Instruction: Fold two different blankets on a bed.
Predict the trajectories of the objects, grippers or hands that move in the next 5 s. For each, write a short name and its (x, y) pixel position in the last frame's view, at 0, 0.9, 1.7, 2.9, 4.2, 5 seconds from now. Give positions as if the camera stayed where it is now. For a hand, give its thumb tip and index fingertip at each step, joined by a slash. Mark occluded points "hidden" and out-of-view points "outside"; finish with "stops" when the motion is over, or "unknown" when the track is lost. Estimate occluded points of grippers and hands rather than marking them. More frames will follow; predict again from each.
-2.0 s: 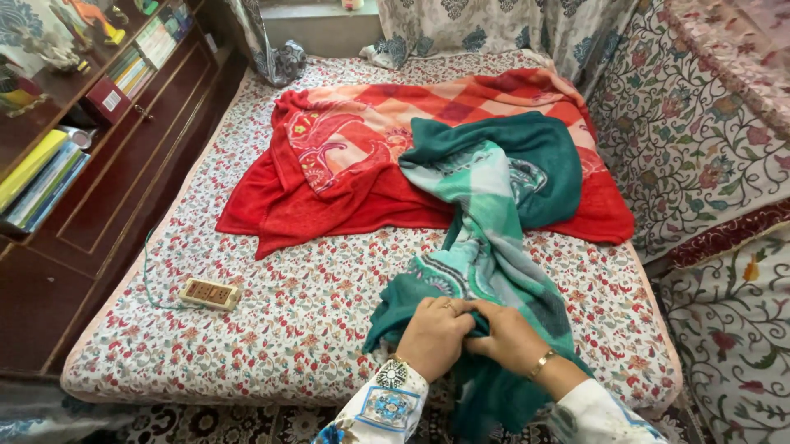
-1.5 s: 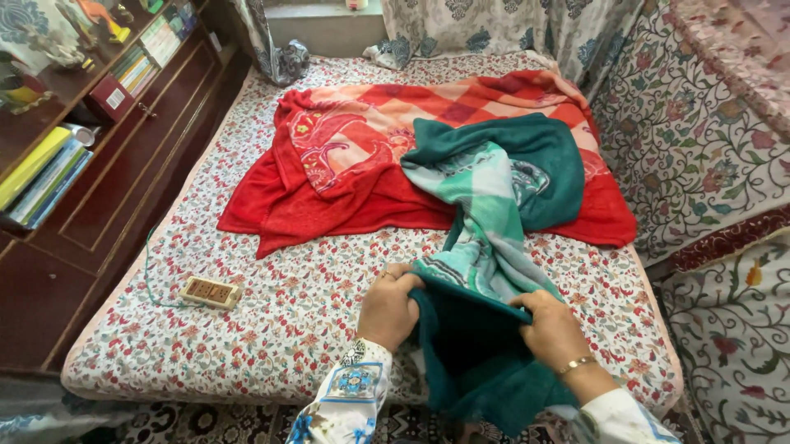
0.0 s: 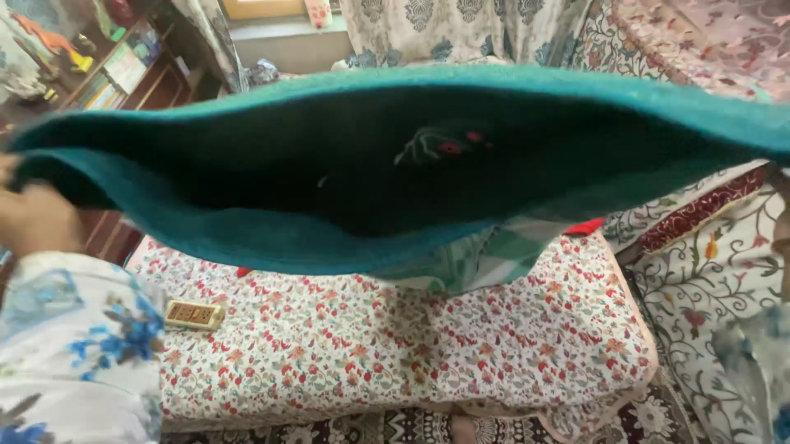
green paisley blanket: (413, 173) (461, 261) (471, 266) (435, 161) (451, 266) (453, 322)
left hand: (50, 203)/(54, 188) (274, 314)/(275, 304) (383, 326)/(386, 314) (327, 221)/(331, 205) (402, 406)/(409, 360) (394, 440)/(401, 433)
right hand: (762, 144)/(762, 119) (635, 336)/(633, 322) (546, 334)/(539, 323) (569, 192)/(555, 178) (525, 409)/(499, 378) (526, 443)/(514, 428)

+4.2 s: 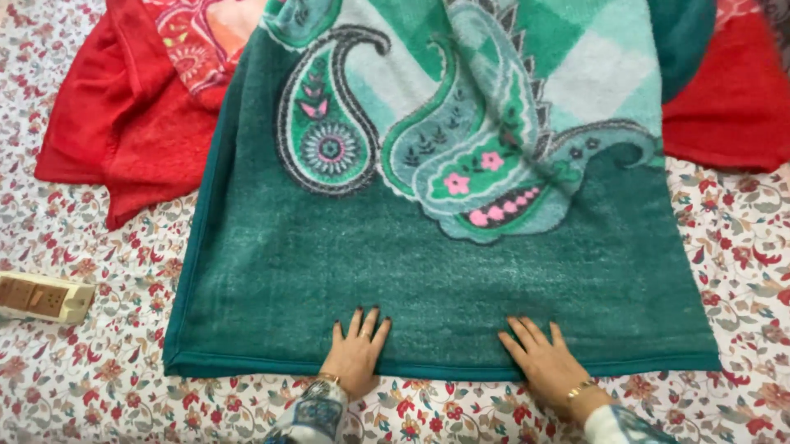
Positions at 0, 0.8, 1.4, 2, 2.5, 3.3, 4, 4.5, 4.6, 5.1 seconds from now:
green paisley blanket: (451, 166) (449, 245) outside stops
left hand: (374, 373)/(384, 310) (365, 410)/(375, 397) (395, 396)/(377, 349) (501, 363)/(474, 283) (748, 415)/(716, 283) unknown
right hand: (537, 369)/(506, 327) (532, 412)/(518, 387) (632, 396)/(669, 380) (679, 369)/(721, 300) outside unknown

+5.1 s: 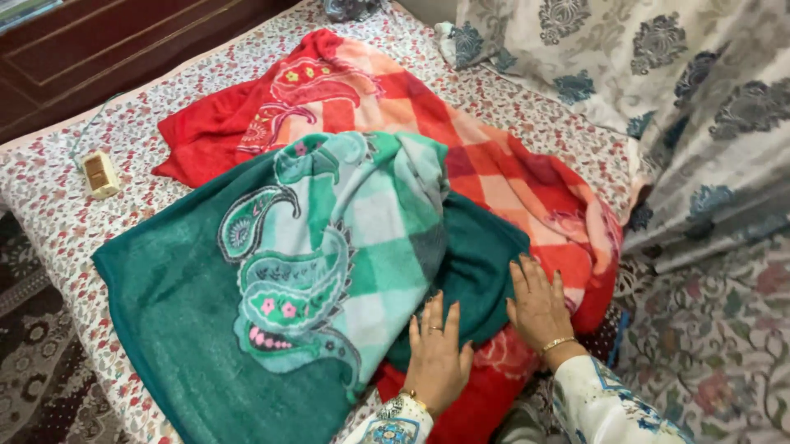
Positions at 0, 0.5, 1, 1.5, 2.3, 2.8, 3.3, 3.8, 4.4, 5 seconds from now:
green paisley blanket: (302, 277) (302, 277) (308, 287) (311, 248) (281, 158) (244, 102) (202, 86) (199, 99) (221, 61) (248, 40)
left hand: (468, 346)/(452, 303) (493, 263)/(465, 237) (485, 208)/(456, 183) (403, 38)/(385, 11) outside outside outside outside outside outside
right hand: (509, 303)/(515, 264) (489, 255)/(488, 222) (459, 188)/(447, 170) (425, 32)/outside outside outside outside outside outside outside

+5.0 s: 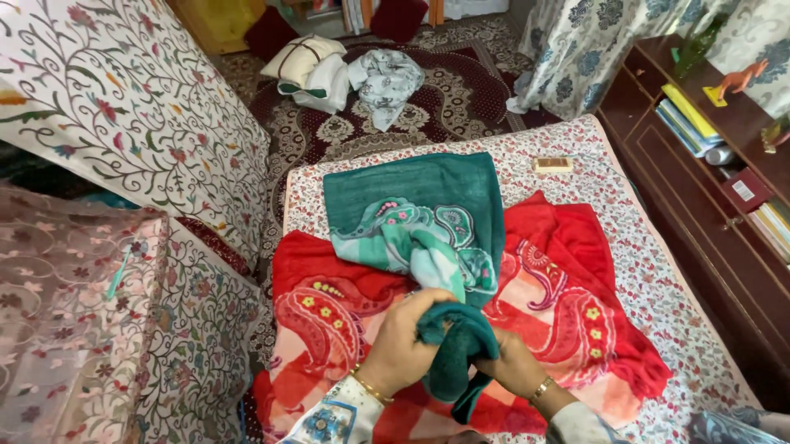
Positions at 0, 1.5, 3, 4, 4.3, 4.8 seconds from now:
green paisley blanket: (426, 253) (427, 288) (415, 267) (428, 277) (415, 264) (397, 219)
left hand: (450, 330)/(455, 306) (451, 430)/(454, 412) (368, 332)/(359, 273) (303, 323)/(299, 307) (286, 320)/(285, 299) (314, 236)/(309, 230)
right hand: (476, 360)/(466, 342) (555, 274)/(548, 250) (520, 280)/(528, 258) (617, 254)/(609, 244) (603, 266)/(603, 255) (550, 201)/(558, 208)

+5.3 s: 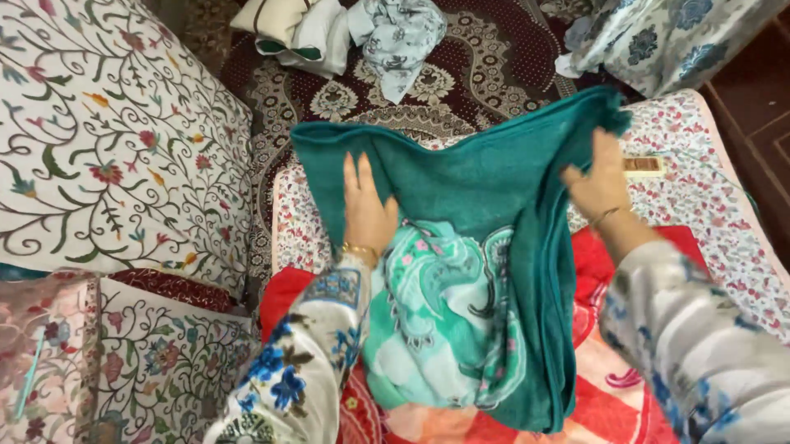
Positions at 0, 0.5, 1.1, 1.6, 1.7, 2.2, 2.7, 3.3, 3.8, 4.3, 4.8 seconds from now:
green paisley blanket: (457, 265) (479, 291) (469, 287) (475, 295) (480, 294) (524, 316) (570, 374) (557, 369) (570, 375) (577, 412) (565, 320)
left hand: (391, 197)/(361, 154) (440, 359)/(417, 331) (411, 379)/(388, 370) (422, 375)/(416, 369) (434, 371)/(429, 366) (358, 374)/(343, 360) (504, 400)/(478, 325) (69, 321)/outside (113, 287)/(84, 241) (425, 308)/(434, 264) (525, 122)/(547, 85)
right hand: (569, 172)/(602, 130) (564, 351)/(578, 322) (544, 385)/(573, 376) (565, 374)/(566, 372) (565, 367)/(565, 370) (730, 336)/(720, 344) (718, 329)/(694, 326) outside outside outside/(765, 245) (674, 166)/(646, 119)

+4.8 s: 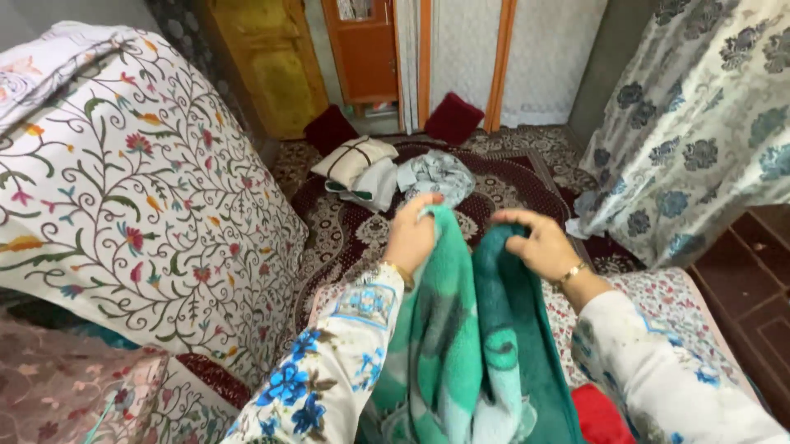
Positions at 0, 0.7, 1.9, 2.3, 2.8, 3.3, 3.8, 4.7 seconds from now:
green paisley blanket: (469, 339) (485, 265) (453, 343) (466, 326) (467, 356) (467, 356) (463, 371) (461, 372)
left hand: (429, 214)/(440, 199) (307, 243)/(323, 236) (330, 331)/(333, 323) (360, 270)/(347, 259) (411, 365)/(400, 348) (459, 392)/(456, 374) (468, 406)/(465, 387) (519, 426)/(523, 407)
right hand: (514, 245)/(498, 221) (648, 246)/(637, 224) (573, 332)/(570, 321) (603, 290)/(613, 285) (518, 385)/(527, 368) (525, 408)/(535, 395) (571, 419)/(579, 416) (601, 436)/(603, 442)

